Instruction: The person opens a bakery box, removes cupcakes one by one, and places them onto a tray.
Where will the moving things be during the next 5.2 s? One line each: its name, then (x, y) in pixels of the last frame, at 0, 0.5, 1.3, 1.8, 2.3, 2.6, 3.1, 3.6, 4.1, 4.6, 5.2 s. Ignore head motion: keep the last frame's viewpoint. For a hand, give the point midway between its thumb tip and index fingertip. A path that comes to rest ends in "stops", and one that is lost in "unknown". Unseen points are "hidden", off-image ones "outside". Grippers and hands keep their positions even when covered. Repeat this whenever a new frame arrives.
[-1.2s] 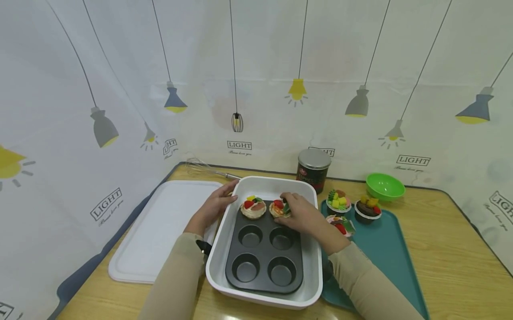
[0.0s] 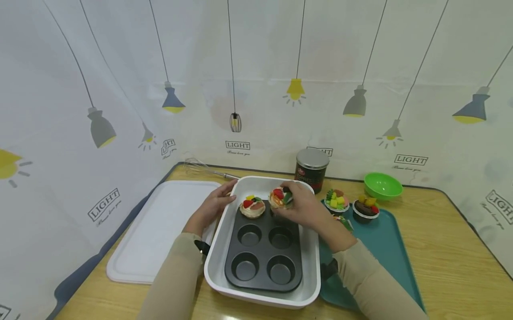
cream cupcake with strawberry, orange slice and green leaf: (280, 199) (298, 198) (345, 206) (367, 213) (369, 223) (367, 229) stops
right hand: (277, 197) (293, 194) (336, 201) (361, 209) (364, 217) (362, 223) (361, 223) (361, 223) (362, 221) (363, 216) (324, 199)

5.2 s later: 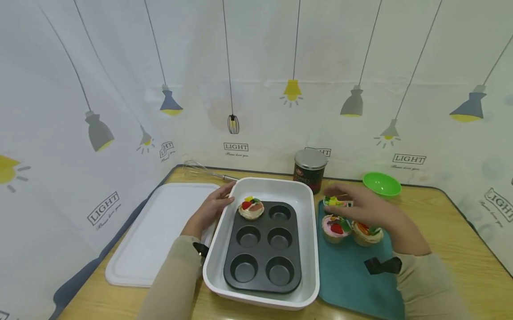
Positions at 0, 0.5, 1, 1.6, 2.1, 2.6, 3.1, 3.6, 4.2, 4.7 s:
cream cupcake with strawberry and yellow fruit: (251, 209) (251, 209) (251, 209) (249, 209) (249, 209) (249, 210) (248, 205) (254, 194) (303, 204) (334, 224)
right hand: (322, 200) (271, 187) (250, 197) (247, 206) (247, 206) (249, 204) (246, 202) (252, 189) (299, 198) (329, 217)

